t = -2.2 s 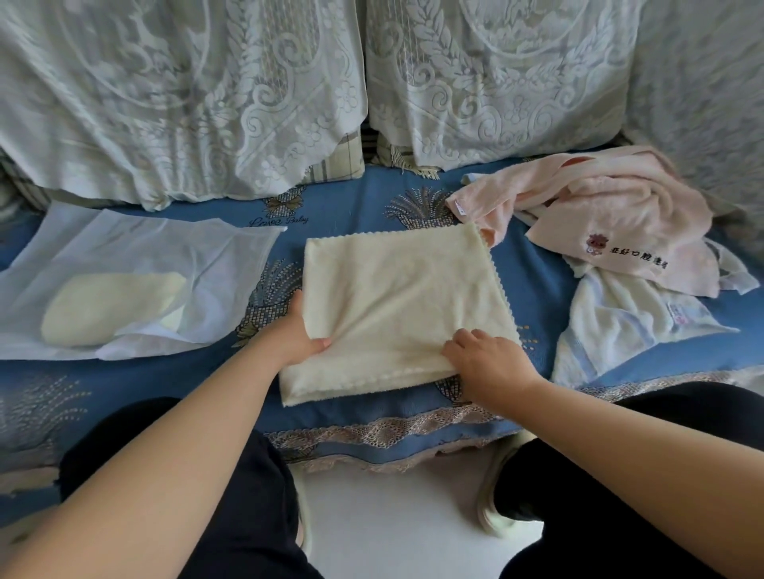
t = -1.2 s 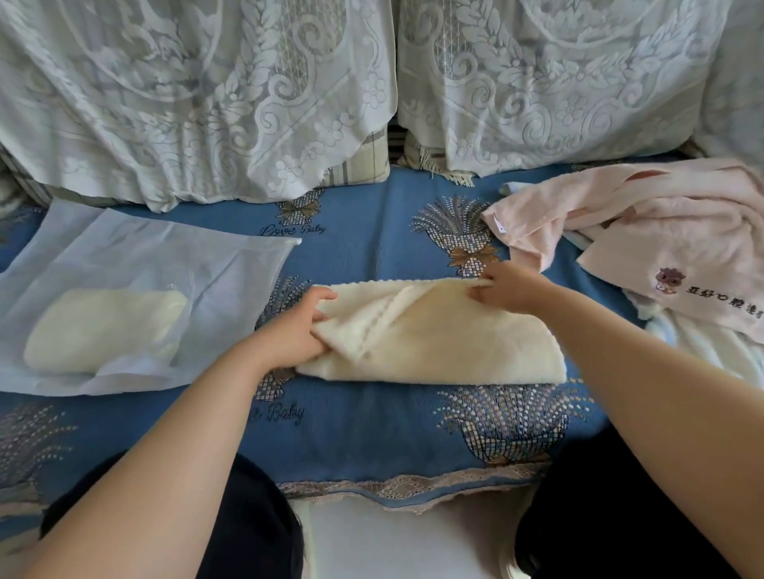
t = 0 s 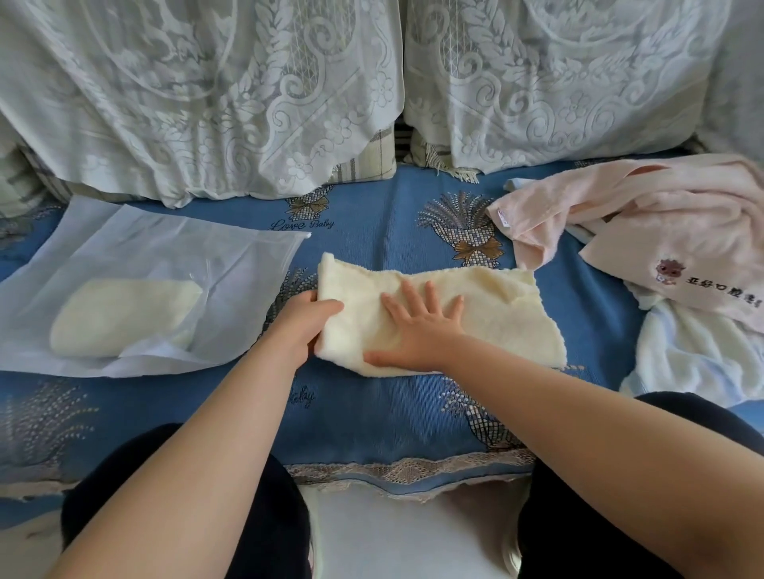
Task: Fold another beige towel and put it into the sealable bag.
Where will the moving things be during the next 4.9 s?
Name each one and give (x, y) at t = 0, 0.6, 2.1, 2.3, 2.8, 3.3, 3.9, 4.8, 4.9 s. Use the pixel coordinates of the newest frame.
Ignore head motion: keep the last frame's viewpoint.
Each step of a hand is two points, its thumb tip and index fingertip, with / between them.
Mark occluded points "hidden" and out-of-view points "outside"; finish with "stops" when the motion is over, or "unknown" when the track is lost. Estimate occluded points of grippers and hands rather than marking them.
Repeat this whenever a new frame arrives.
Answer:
beige towel: (439, 320) (465, 324) (472, 284) (395, 246) (269, 298) (237, 289) (227, 279) (179, 280) (179, 280)
translucent sealable bag: (143, 288) (143, 288) (143, 288) (143, 288) (97, 291) (85, 307) (108, 313) (141, 313) (141, 313)
left hand: (340, 308)/(340, 299) (438, 316)/(424, 278) (478, 276)/(482, 277) (401, 246)/(399, 244) (187, 309)/(170, 275) (166, 310)/(160, 271) (177, 324)/(164, 271) (307, 307)/(310, 282) (356, 304)/(363, 293)
right hand: (366, 356)/(384, 290) (481, 245)/(470, 253) (498, 251)/(479, 278) (445, 251)/(405, 278) (303, 306)/(297, 302) (252, 274)/(264, 272) (251, 273)/(267, 276) (349, 322)/(332, 322) (392, 327)/(378, 331)

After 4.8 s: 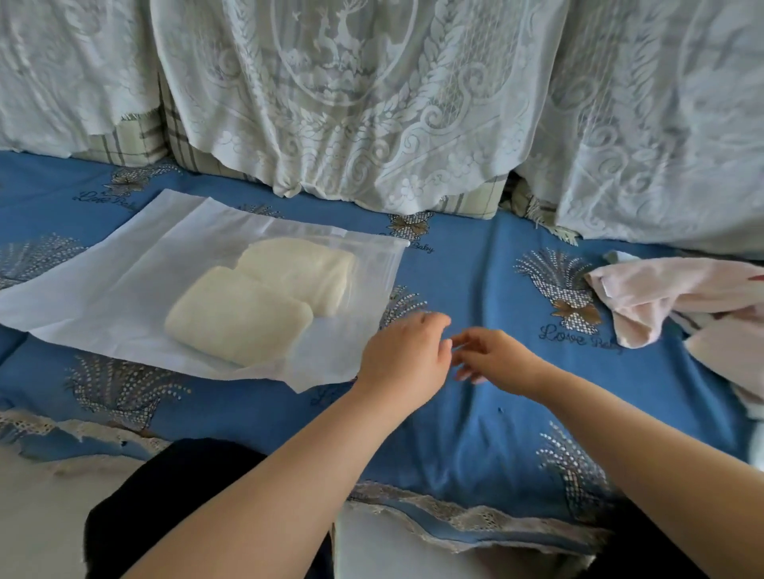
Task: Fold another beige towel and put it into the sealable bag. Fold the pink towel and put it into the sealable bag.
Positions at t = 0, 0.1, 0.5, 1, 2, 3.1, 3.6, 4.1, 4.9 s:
pink towel: (698, 304) (698, 304) (698, 304) outside outside hidden outside outside outside
left hand: (448, 332)/(449, 308) (497, 342)/(498, 332) (579, 364)/(577, 374) (600, 358)/(588, 327) (535, 331)/(550, 367) (670, 279)/(656, 278) (507, 154)/(504, 150) (555, 91)/(541, 66) (467, 401)/(455, 398)
right hand: (462, 353)/(445, 350) (504, 370)/(490, 371) (647, 355)/(652, 336) (587, 330)/(594, 337) (600, 338)/(599, 350) outside/(729, 235) outside outside (683, 469)/(675, 461)

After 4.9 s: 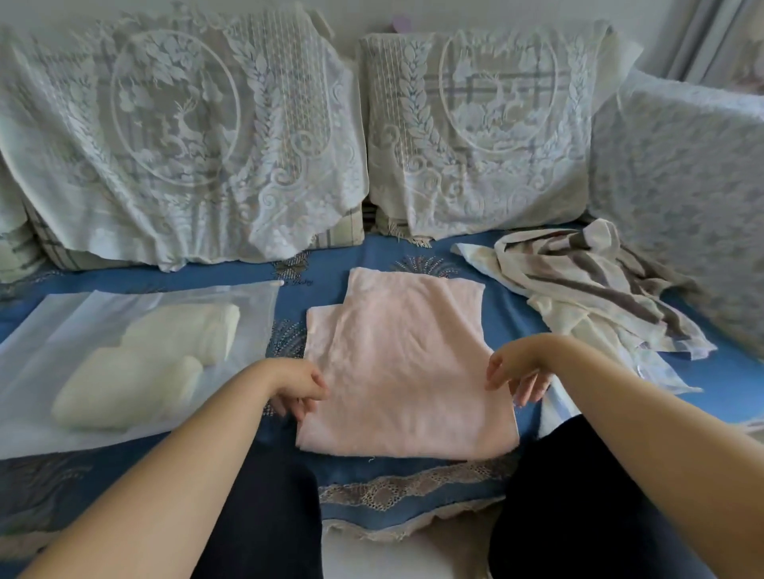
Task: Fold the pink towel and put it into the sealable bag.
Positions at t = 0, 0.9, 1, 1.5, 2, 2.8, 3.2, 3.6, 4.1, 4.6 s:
pink towel: (408, 370) (393, 387) (394, 388) (392, 382) (393, 388) (382, 363) (378, 367) (383, 369) (388, 371) (391, 367)
left hand: (329, 391)/(326, 393) (319, 370)/(316, 359) (328, 348)/(318, 331) (304, 327)/(305, 306) (315, 342)/(297, 319) (308, 300)/(300, 297) (325, 352)/(293, 345) (327, 397)/(290, 363) (335, 445)/(323, 424) (304, 454)/(327, 445)
right hand: (491, 388)/(492, 385) (452, 333)/(466, 320) (453, 320)/(473, 306) (453, 301)/(440, 290) (452, 302)/(443, 286) (442, 293)/(453, 287) (435, 338)/(469, 356) (480, 374)/(475, 344) (494, 417)/(482, 406) (504, 414)/(492, 406)

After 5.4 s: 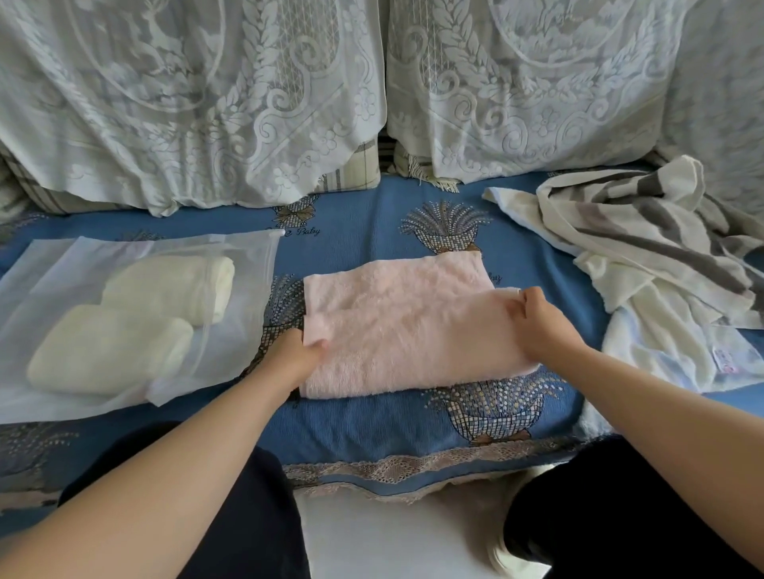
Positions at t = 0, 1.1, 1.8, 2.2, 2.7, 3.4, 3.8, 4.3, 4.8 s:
pink towel: (412, 328) (407, 339) (404, 323) (411, 321) (413, 327) (427, 335) (482, 332) (500, 334) (495, 330)
left hand: (327, 335)/(312, 340) (322, 381)/(321, 367) (326, 378)/(343, 358) (320, 297)/(307, 288) (346, 310)/(317, 321) (335, 317)/(330, 318) (479, 302)/(482, 302) (500, 344)/(485, 303) (489, 340)/(473, 303)
right hand: (517, 301)/(525, 308) (504, 320)/(514, 317) (511, 356)/(484, 345) (504, 282)/(505, 288) (467, 304)/(501, 316) (404, 343)/(414, 302) (512, 252)/(487, 298) (539, 321)/(542, 331) (500, 306)/(499, 329)

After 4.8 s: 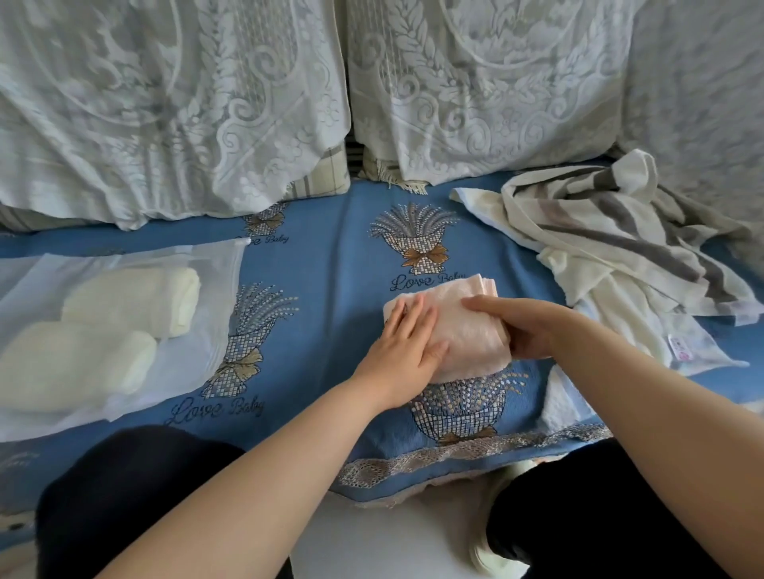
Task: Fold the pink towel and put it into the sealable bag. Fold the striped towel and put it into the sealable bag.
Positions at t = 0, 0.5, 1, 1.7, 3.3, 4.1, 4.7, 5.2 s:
beige towel: (74, 365) (74, 365) (74, 365) (74, 365) (74, 365) (60, 374) (71, 361) (71, 361)
translucent sealable bag: (101, 337) (101, 337) (101, 337) (79, 343) (91, 349) (123, 359) (112, 342) (112, 342)
pink towel: (454, 328) (352, 313) (292, 314) (247, 299) (140, 290) (134, 297) stops
left hand: (446, 338)/(433, 303) (319, 348)/(316, 280) (238, 345)/(236, 314) (152, 356)/(129, 328) (130, 358)/(96, 321) (16, 399)/(4, 408) (145, 378)/(125, 329) (334, 323)/(360, 301)
right hand: (456, 304)/(460, 327) (374, 316)/(346, 294) (286, 299)/(277, 312) (235, 288)/(244, 269) (178, 301)/(165, 305) (75, 376)/(54, 377) (187, 327)/(172, 351) (440, 291)/(438, 288)

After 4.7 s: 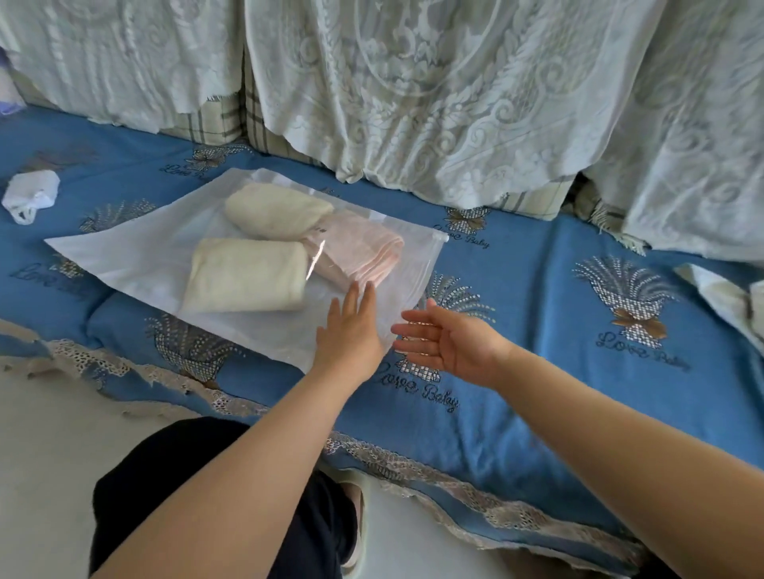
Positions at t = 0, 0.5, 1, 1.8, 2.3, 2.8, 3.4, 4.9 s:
brown and white striped towel: outside outside outside outside (699, 426) (696, 425) (708, 358) (632, 385)
left hand: (368, 330)/(367, 279) (591, 368)/(618, 356) (639, 377)/(649, 377) (642, 398)/(628, 379) (622, 383)/(621, 352) (627, 302)/(628, 321) (628, 70)/(633, 102) (473, 408)/(503, 408)
right hand: (426, 302)/(402, 318) (685, 378)/(672, 371) outside (636, 443)/(612, 428) (718, 423)/(737, 455) outside outside outside

